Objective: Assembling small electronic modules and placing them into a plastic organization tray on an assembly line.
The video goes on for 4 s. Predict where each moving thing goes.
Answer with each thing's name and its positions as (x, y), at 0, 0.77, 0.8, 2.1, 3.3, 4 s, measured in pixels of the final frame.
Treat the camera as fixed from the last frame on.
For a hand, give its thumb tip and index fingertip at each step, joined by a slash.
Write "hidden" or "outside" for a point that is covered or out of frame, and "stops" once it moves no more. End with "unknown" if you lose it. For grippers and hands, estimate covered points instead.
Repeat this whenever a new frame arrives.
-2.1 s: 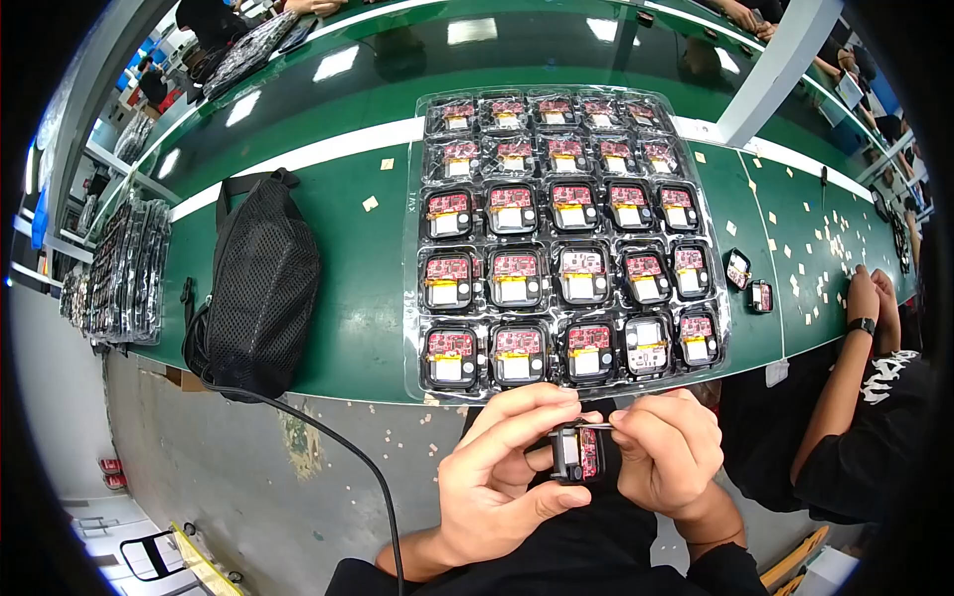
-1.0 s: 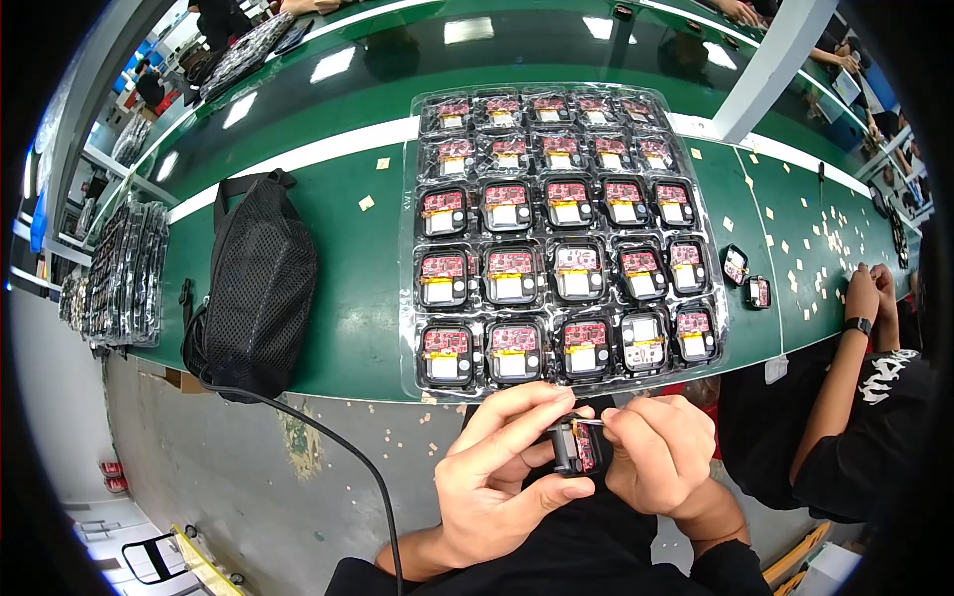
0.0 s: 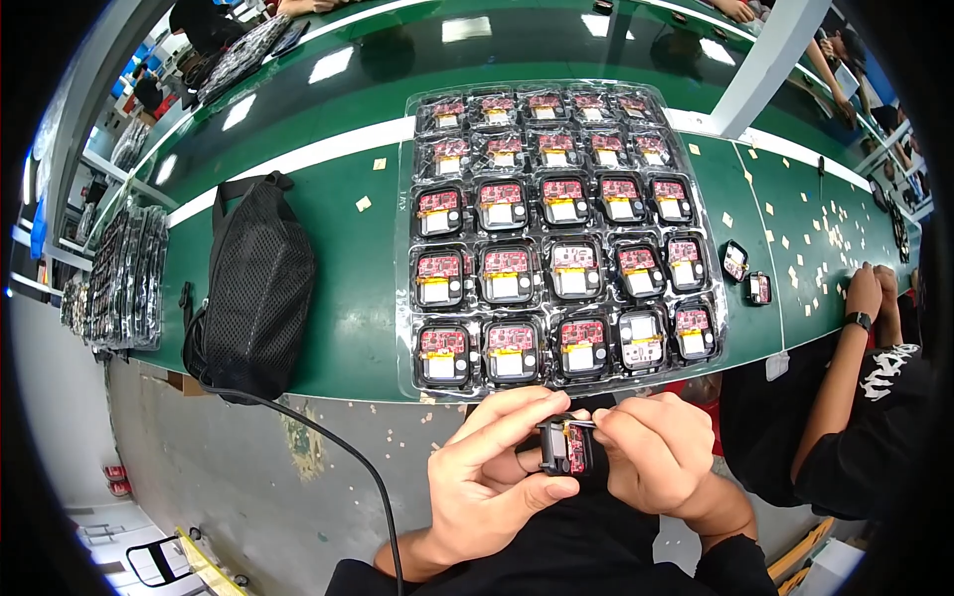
metal tweezers: (590, 425) (600, 428) (599, 429) (621, 492) (669, 471) (628, 497)
left hand: (576, 478)/(558, 393) (572, 497)/(561, 403) (572, 496)/(561, 403) (588, 506)/(579, 419) (595, 498)/(583, 421) (575, 508)/(572, 419)
right hand: (601, 428)/(604, 411) (605, 429)/(615, 414) (604, 429)/(614, 413) (593, 440)/(597, 429) (607, 450)/(612, 431) (590, 452)/(594, 435)

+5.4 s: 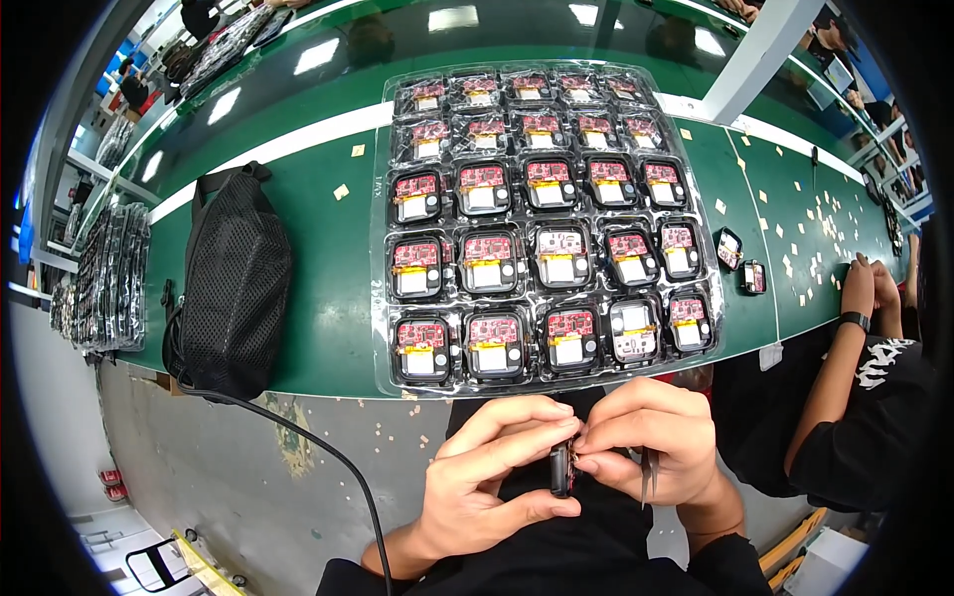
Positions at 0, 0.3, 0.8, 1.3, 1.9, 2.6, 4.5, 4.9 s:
black module with red circuit board: (562, 468) (565, 467) (567, 471) (568, 471) (572, 476) (539, 466) hidden (556, 462)
metal tweezers: (648, 474) (647, 475) (646, 480) (636, 487) (631, 500) (685, 436) (594, 439) (597, 444)
left hand: (575, 509)/(571, 421) (582, 504)/(571, 420) (580, 504)/(573, 424) (580, 505)/(575, 423) (584, 508)/(579, 432) (544, 529)/(525, 416) unknown
right hand: (577, 461)/(580, 440) (578, 458)/(582, 434) (581, 455)/(586, 438) (580, 455)/(585, 439) (588, 454)/(595, 443) (640, 466)/(674, 423) (613, 435)/(616, 431) (602, 441)/(614, 434)

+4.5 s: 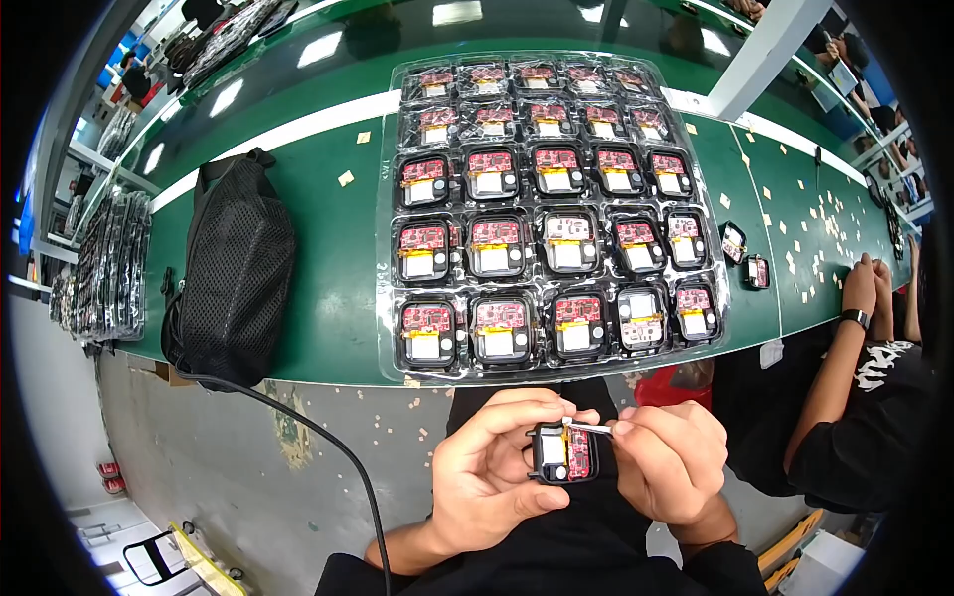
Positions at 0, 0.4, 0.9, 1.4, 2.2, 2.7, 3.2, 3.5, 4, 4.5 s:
right hand: (618, 425)/(621, 421) (607, 431)/(620, 423) (607, 430)/(621, 418) (601, 426)/(615, 415) (610, 422)/(616, 414) (601, 423)/(618, 416) (597, 423)/(617, 413) (596, 422)/(617, 411) (615, 421)/(620, 411) (620, 425)/(616, 411)

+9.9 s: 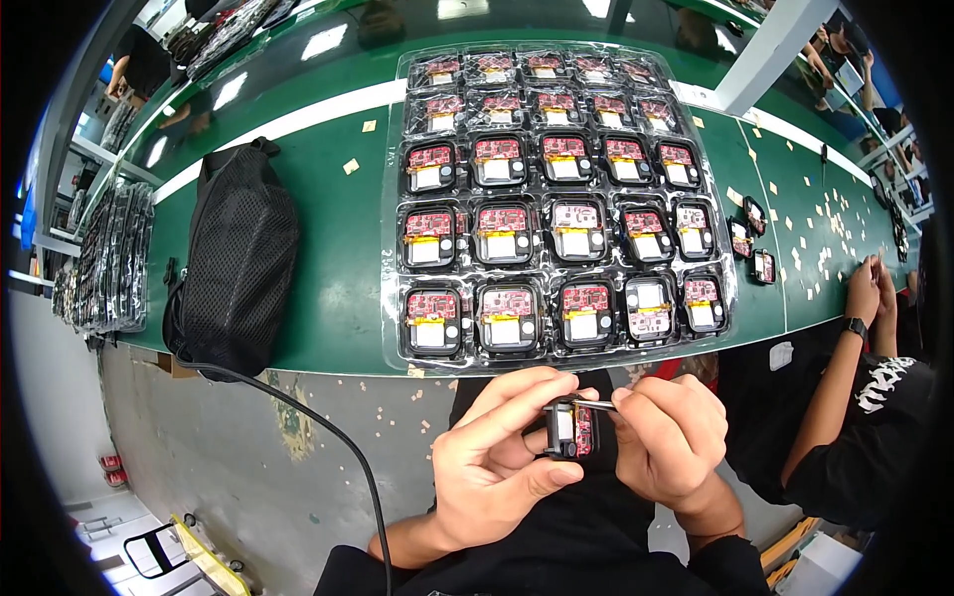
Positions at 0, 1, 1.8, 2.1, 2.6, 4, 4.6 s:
black module with red circuit board: hidden (584, 433) (573, 432) (570, 432) (568, 430) (430, 118) (439, 103)
black module with red circuit board: (763, 267) (763, 267) (763, 267) (763, 267) (763, 267) (758, 287) (755, 290)
metal tweezers: (602, 404) (604, 408) (605, 406) (601, 407) (594, 405) (757, 308) (757, 311)
right hand: (625, 407)/(621, 392) (617, 408)/(615, 395) (630, 409)/(624, 390) (625, 412)/(618, 392) (619, 408)/(613, 391) (747, 299)/(761, 292) (745, 303)/(759, 298)

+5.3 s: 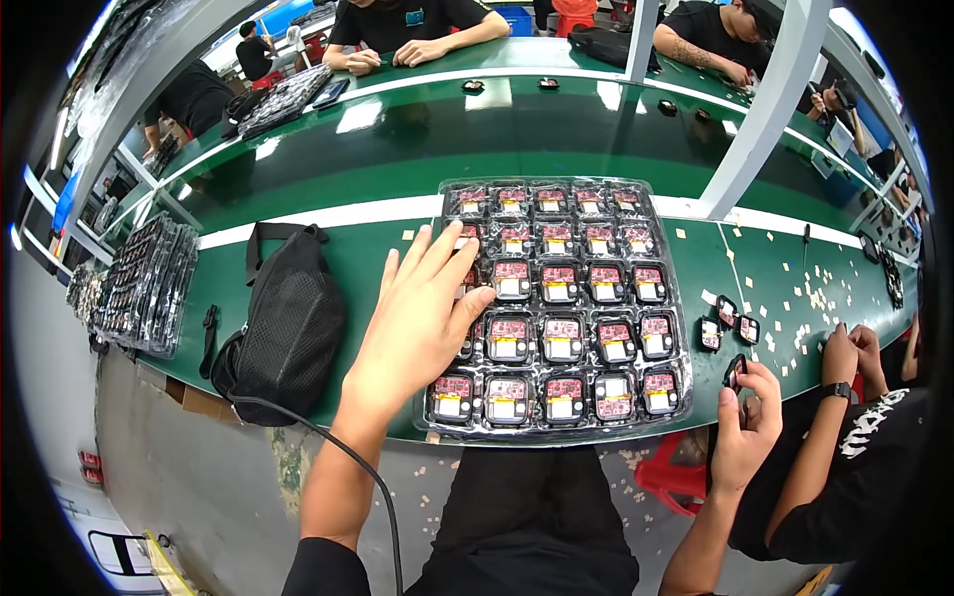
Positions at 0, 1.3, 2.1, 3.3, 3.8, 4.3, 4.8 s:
black module with red circuit board: (735, 372) (531, 482) (532, 477) (482, 308) (509, 236) stops
metal tweezers: (741, 405) (591, 505) (567, 468) (625, 456) (658, 449) (715, 379) (713, 366)
left hand: (480, 288)/(469, 244) (571, 523)/(525, 458) (553, 532)/(528, 443) (504, 336)/(472, 273) (523, 243)/(503, 227) (519, 256)/(515, 241) (490, 248)/(513, 231)
right hand: (723, 392)/(739, 381) (571, 581)/(594, 460) (570, 471)/(579, 452) (618, 459)/(631, 445) (658, 452)/(666, 441) (719, 385)/(720, 379) (718, 374)/(718, 369)

